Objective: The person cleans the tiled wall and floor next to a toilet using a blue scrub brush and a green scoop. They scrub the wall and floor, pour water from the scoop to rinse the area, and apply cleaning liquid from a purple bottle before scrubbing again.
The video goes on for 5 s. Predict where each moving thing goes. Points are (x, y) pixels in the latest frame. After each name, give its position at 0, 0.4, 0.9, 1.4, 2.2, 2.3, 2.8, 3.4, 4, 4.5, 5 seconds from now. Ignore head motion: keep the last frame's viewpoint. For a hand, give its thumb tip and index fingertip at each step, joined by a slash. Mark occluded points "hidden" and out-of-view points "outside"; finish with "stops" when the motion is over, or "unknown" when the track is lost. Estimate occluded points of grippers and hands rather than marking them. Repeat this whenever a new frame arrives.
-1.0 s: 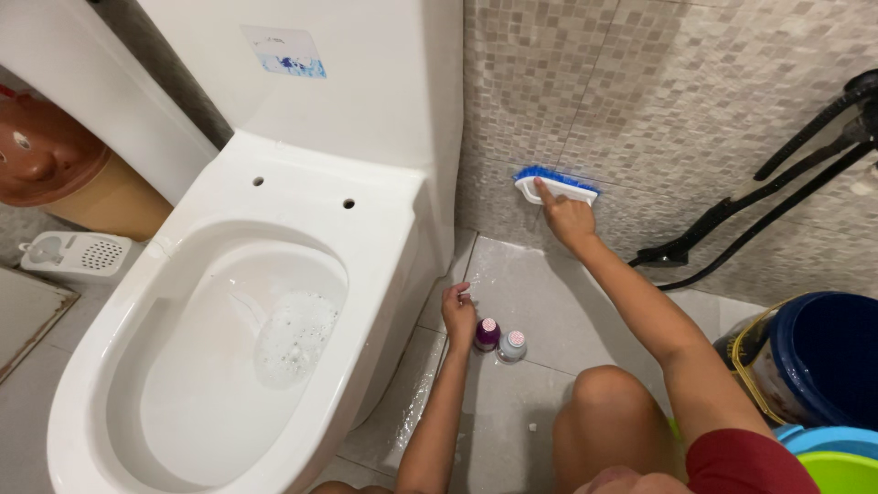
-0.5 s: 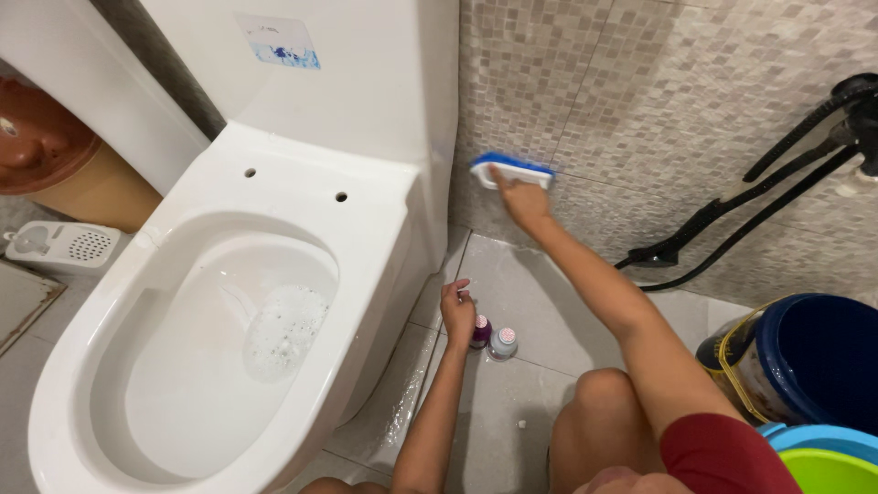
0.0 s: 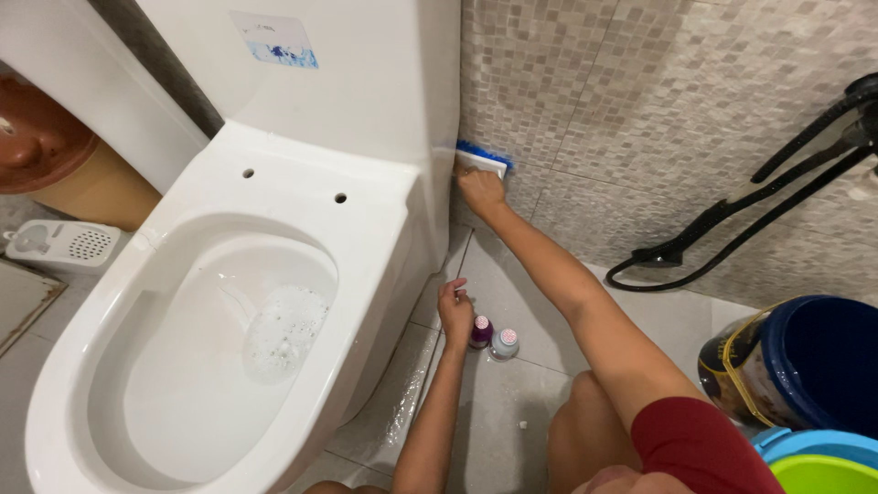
blue and white scrub brush: (480, 159) (545, 175) (519, 168) (592, 90) (565, 183) (590, 181) (575, 173) (592, 175) (580, 179) (540, 229) (560, 202)
left hand: (461, 294)/(465, 282) (460, 292)/(465, 280) (459, 295)/(464, 284) (476, 296)/(481, 284) (495, 294)/(500, 282) (497, 298)/(502, 286) (494, 297)/(499, 285) (492, 292)/(497, 280) (478, 291)/(483, 277) (478, 295)/(483, 281) (495, 293)/(501, 279)
right hand: (475, 184)/(455, 155) (539, 195)/(528, 164) (519, 191)/(503, 159) (570, 114)/(604, 81) (552, 204)/(549, 173) (578, 206)/(577, 176) (567, 190)/(555, 163) (576, 198)/(576, 167) (564, 194)/(585, 167) (527, 239)/(555, 231) (562, 210)/(560, 218)

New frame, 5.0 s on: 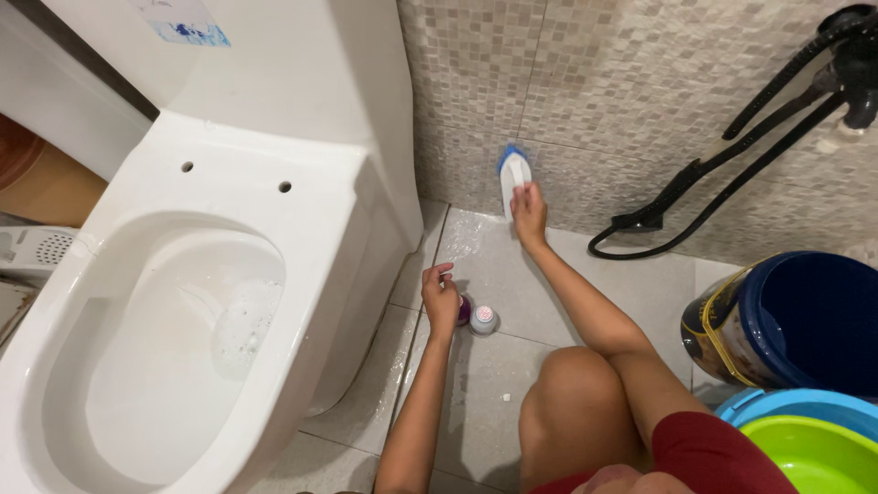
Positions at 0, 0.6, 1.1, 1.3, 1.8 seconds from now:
blue and white scrub brush: (514, 178) (512, 178) (512, 200) (507, 165) (514, 172)
left hand: (446, 281)/(452, 267) (430, 286)/(434, 270) stops

